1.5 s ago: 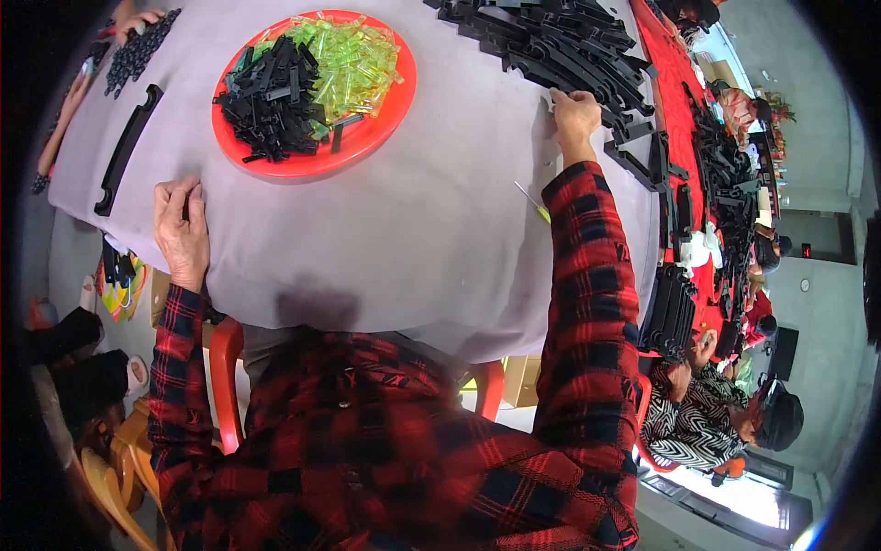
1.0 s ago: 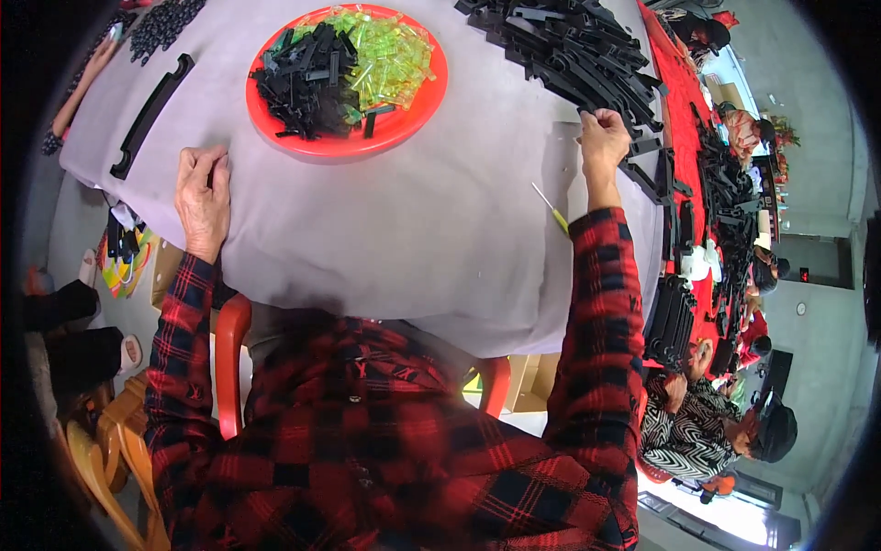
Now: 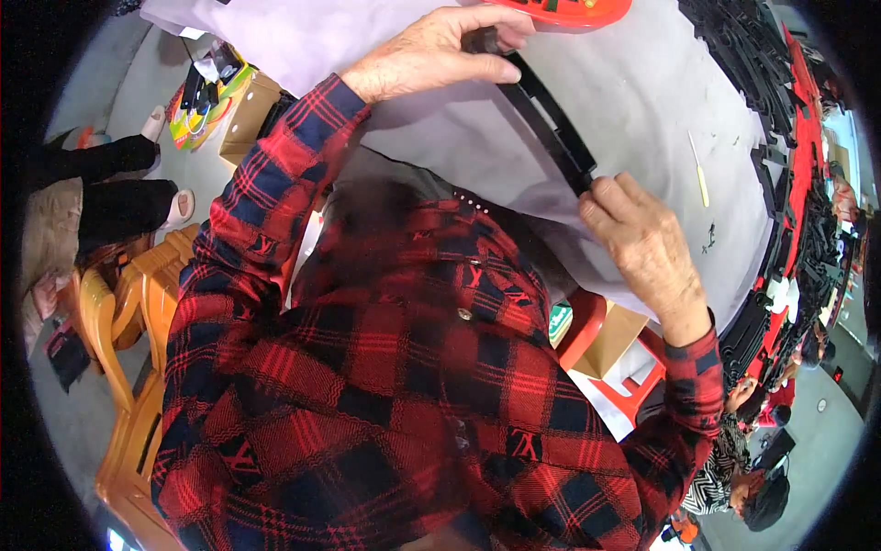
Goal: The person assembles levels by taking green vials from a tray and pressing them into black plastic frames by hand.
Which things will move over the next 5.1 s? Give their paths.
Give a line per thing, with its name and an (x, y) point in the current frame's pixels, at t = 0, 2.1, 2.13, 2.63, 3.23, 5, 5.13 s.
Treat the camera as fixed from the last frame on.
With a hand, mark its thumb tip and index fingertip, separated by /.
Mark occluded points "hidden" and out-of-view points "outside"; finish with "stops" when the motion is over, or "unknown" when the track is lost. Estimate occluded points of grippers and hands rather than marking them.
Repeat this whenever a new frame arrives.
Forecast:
long black plastic level frame: (542, 113) (572, 115) (572, 115) (578, 124) (574, 123) (586, 111) (591, 115)
green level vial: hidden (611, 78) (605, 90) (581, 121) (576, 119) (584, 107) (590, 110)
left hand: (508, 70)/(529, 35) (518, 112)/(543, 81) (521, 115)/(545, 82) (545, 129)/(572, 95) (547, 131)/(583, 95) (544, 124)/(571, 112) (542, 121)/(568, 111)
right hand: (599, 228)/(592, 215) (622, 92)/(621, 79) (617, 107)/(614, 92) (599, 134)/(603, 121) (594, 127)/(599, 127) (591, 142)/(598, 114) (599, 144)/(606, 117)

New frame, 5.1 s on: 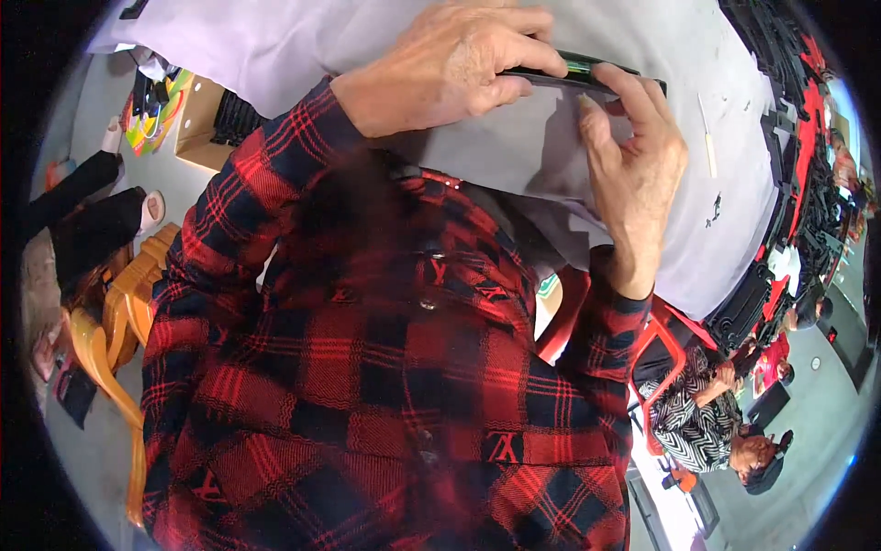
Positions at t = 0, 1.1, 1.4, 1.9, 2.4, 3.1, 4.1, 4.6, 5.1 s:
long black plastic level frame: (578, 72) (557, 73) (557, 73) (555, 73) (563, 71) (561, 75) (554, 91) stops
green level vial: (577, 66) (559, 68) (559, 69) (558, 68) (562, 67) (559, 68) (552, 85) (550, 86) hidden
left hand: (515, 81)/(549, 68) (522, 79)/(549, 34) (521, 80)/(551, 37) (521, 80)/(552, 36) (522, 76)/(554, 34) (516, 73)/(566, 51) (505, 91)/(535, 51) (510, 79)/(535, 66) (530, 67)/(590, 64)
right hand: (590, 108)/(598, 74) (583, 67)/(592, 78) (585, 65)/(596, 73) (587, 65)/(591, 78) (549, 82)/(585, 68) (547, 106)/(591, 71) (642, 143)/(650, 132) (588, 124)/(596, 110) (553, 111)/(562, 86)

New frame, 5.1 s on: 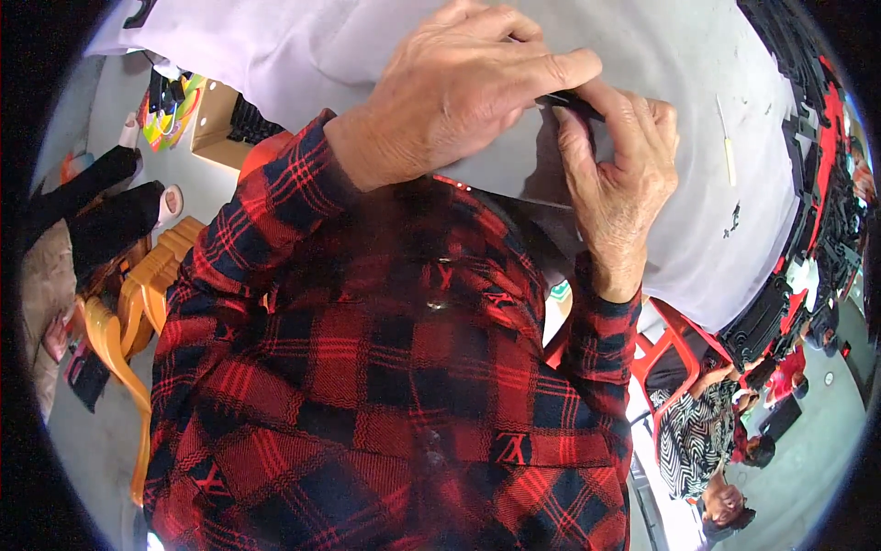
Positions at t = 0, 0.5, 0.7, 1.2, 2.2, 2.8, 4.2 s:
long black plastic level frame: (562, 99) (577, 101) (581, 105) (576, 98) (566, 87) stops
left hand: (537, 67)/(598, 64) (537, 77)/(604, 70) (537, 89)/(613, 76) (541, 94)/(620, 57) (499, 89)/(531, 16) (497, 101)/(529, 29) (508, 17)/outside
right hand: (563, 114)/(571, 87) (563, 117)/(572, 85) (565, 114)/(576, 85) (612, 133)/(628, 119) (612, 130)/(662, 103) outside outside

